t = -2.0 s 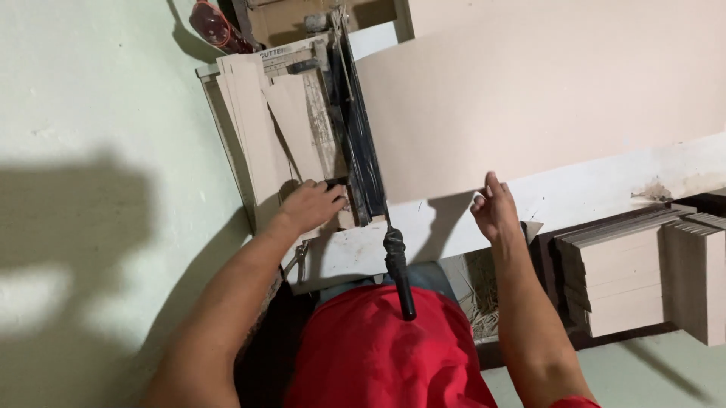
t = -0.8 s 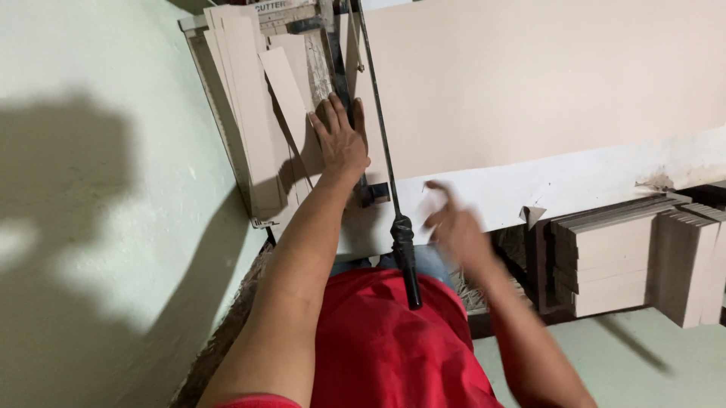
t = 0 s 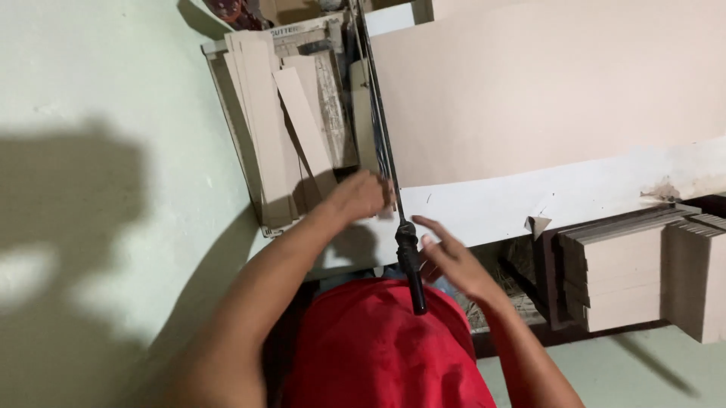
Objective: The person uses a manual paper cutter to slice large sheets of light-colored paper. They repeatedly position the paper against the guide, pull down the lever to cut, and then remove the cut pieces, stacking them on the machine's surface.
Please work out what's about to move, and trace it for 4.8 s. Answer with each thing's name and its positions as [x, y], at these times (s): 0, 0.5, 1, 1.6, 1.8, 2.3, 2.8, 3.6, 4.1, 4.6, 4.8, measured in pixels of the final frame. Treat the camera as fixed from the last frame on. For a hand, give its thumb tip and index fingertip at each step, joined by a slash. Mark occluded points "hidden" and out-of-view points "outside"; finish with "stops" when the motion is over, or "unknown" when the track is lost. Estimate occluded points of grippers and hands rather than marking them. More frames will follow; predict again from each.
large beige paper sheet: [550, 93] [549, 93] [537, 102] [524, 93] [533, 94] [533, 94] [533, 94] [536, 93] [549, 115] [526, 106] [526, 102]
beige paper strip 2: [365, 127] [294, 126] [302, 112] [304, 114] [304, 114] [304, 114] [304, 114] hidden hidden hidden hidden
beige paper strip 3: hidden hidden hidden hidden hidden hidden [369, 106] [311, 127] [305, 120] stops
left hand: [383, 202]/[381, 207] [332, 183]/[336, 166] [331, 156]/[326, 128] [373, 168]/[360, 114] [370, 167]/[359, 113] [370, 168]/[360, 112] [373, 175]/[369, 126] [331, 198]/[335, 195] [343, 173]/[338, 154] [377, 161]/[365, 121] [376, 174]/[363, 120]
right hand: [423, 239]/[414, 216] [501, 166]/[501, 175] [471, 181]/[465, 193] [465, 173]/[458, 190] [431, 196]/[433, 199] [394, 249]/[404, 216] [389, 258]/[407, 218] [385, 172]/[388, 157] [505, 185]/[505, 195] [474, 183]/[468, 193] [471, 175]/[467, 185]

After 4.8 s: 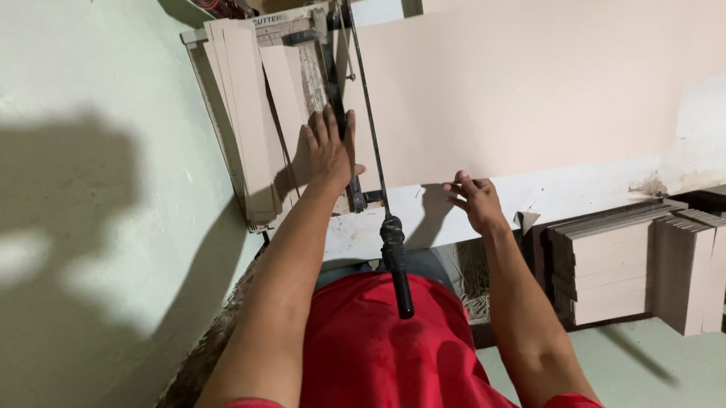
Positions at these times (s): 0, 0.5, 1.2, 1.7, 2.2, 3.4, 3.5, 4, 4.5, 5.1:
large beige paper sheet: [516, 96] [524, 94] [524, 94] [511, 97] [500, 99] [514, 88] [515, 90] [490, 100] [495, 90] [495, 90]
beige paper strip 4: hidden hidden [346, 114] [299, 114] [295, 109] [295, 109] hidden hidden hidden hidden
beige paper strip 5: hidden hidden hidden hidden hidden [349, 117] [320, 121] [292, 107] stops
left hand: [364, 169]/[350, 113] [361, 169]/[348, 113] [357, 184]/[353, 186] [326, 181]/[330, 176] [359, 153]/[349, 117] [362, 191]/[353, 198] [340, 196]/[338, 203] [353, 163]/[349, 122] [364, 166]/[347, 110] [373, 173]/[382, 144]
right hand: [460, 171]/[456, 181] [377, 258]/[393, 212] [465, 169]/[484, 174] [451, 174]/[446, 186] [444, 178]/[438, 189] [454, 178]/[466, 179] [473, 161]/[486, 174] [447, 174]/[449, 183] [361, 262]/[392, 207] [390, 251]/[407, 210]

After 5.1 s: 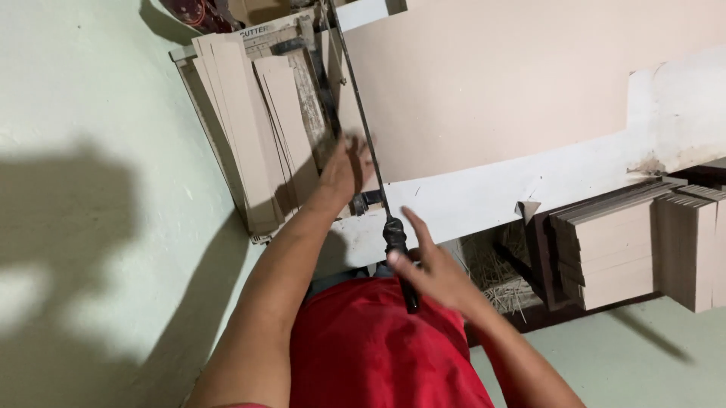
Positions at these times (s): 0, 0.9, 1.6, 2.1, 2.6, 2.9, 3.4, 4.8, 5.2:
large beige paper sheet: [490, 91] [470, 98] [479, 93] [479, 93] [462, 109] [460, 101] [465, 95] [562, 150] [608, 176]
beige paper strip 6: [352, 111] [291, 121] [291, 121] hidden hidden hidden hidden hidden hidden
beige paper strip 7: hidden hidden [345, 108] [327, 133] [300, 124] [286, 123] [285, 121] hidden hidden
left hand: [370, 180]/[376, 150] [359, 172]/[342, 122] [357, 175]/[342, 118] [358, 205]/[354, 210] [312, 175]/[329, 156] [315, 156]/[316, 145] [359, 170]/[343, 118] [314, 180]/[303, 154] [311, 163]/[286, 135]
right hand: [392, 256]/[407, 214] [440, 172]/[440, 182] [388, 246]/[391, 208] [453, 178]/[462, 181] [450, 180]/[448, 190] [443, 169]/[439, 181] [395, 237]/[402, 198] [623, 230]/[628, 230] outside

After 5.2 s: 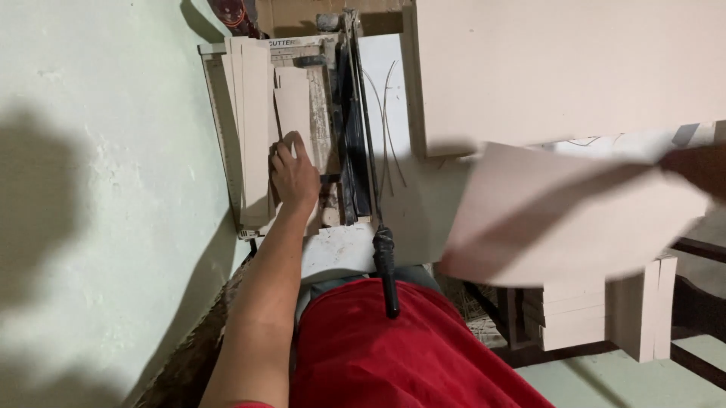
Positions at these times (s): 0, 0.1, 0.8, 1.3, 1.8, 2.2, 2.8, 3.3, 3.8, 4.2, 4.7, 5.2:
large beige paper sheet: [573, 215] [560, 182] [543, 139] [467, 148] [445, 121] [447, 122] [447, 122] [462, 131] [443, 130] [446, 128] [446, 128] [448, 135]
beige paper strip 9: hidden hidden hidden hidden hidden hidden [354, 129] [296, 130] [294, 126] [294, 126] [294, 126] hidden
beige paper strip 10: hidden hidden hidden hidden hidden hidden hidden hidden hidden hidden [354, 127] [301, 133]
left hand: [312, 167]/[294, 137] [311, 169]/[294, 138] [325, 191]/[316, 156] [332, 196]/[324, 167] [352, 179]/[347, 134] [347, 182]/[345, 126] [356, 185]/[359, 152] [311, 193]/[313, 191] [356, 185]/[349, 131] [352, 189]/[347, 131] [358, 185]/[361, 146] [323, 197]/[322, 197]
right hand: [667, 79]/[685, 51] [649, 85]/[668, 51] [520, 206]/[530, 214] [426, 214]/[434, 224] [397, 192]/[392, 203] [360, 246]/[384, 212] [374, 254]/[395, 222] [467, 191]/[467, 202] [434, 194]/[429, 204] [362, 264]/[382, 224] [374, 265]/[397, 225] [452, 195]/[455, 208]

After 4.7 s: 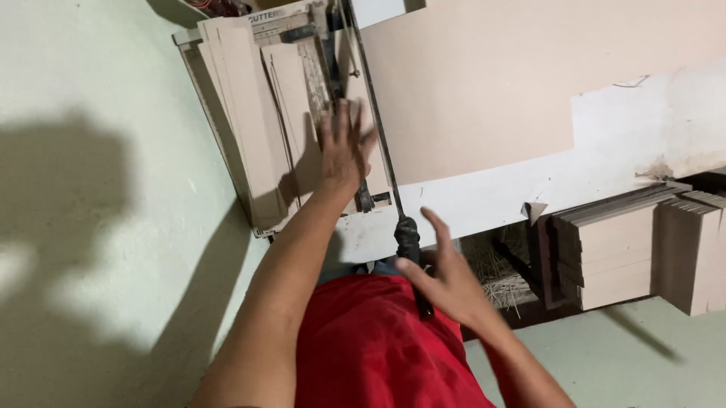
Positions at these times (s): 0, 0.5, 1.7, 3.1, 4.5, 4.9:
large beige paper sheet: [471, 91] [471, 100] [453, 89] [453, 89] [453, 89] [460, 94]
beige paper strip 10: [363, 104] [305, 120] [297, 109] hidden hidden hidden
left hand: [374, 169]/[373, 124] [338, 187]/[337, 186] [368, 171]/[356, 107] [347, 165]/[355, 106] [367, 181]/[373, 179] [375, 178]/[381, 178]
right hand: [401, 265]/[422, 214] [480, 168]/[484, 182] [396, 246]/[404, 209] [385, 256]/[413, 203] [457, 168]/[464, 172] [477, 161]/[481, 175]

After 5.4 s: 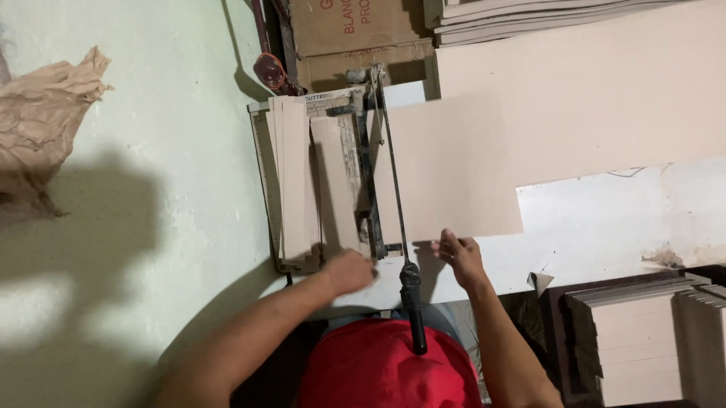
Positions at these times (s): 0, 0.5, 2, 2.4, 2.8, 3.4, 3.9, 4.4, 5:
large beige paper sheet: [445, 170] [443, 163] [451, 161] [453, 170] [431, 168] [439, 160] [439, 160] [439, 160] [422, 158]
beige paper strip 12: [337, 190] [330, 173] [330, 173] hidden hidden hidden hidden hidden hidden
beige paper strip 13: hidden hidden [384, 177] [331, 176] [330, 170] [329, 169] [329, 169] hidden hidden
beige paper strip 14: hidden hidden hidden hidden hidden hidden [388, 165] [333, 176] [328, 168]
left hand: [364, 272]/[356, 281] [382, 214]/[376, 168] [391, 240]/[389, 236] [342, 226]/[352, 216] [355, 220]/[368, 201] [391, 220]/[375, 169] [387, 221]/[384, 173] [361, 238]/[359, 247] [390, 216]/[378, 167]
right hand: [445, 229]/[441, 243] [441, 223]/[438, 236] [439, 261]/[429, 255] [488, 224]/[490, 234] [458, 226]/[457, 233] [403, 276]/[415, 238] [402, 299]/[423, 261] [479, 222]/[484, 232] [453, 225]/[449, 235]

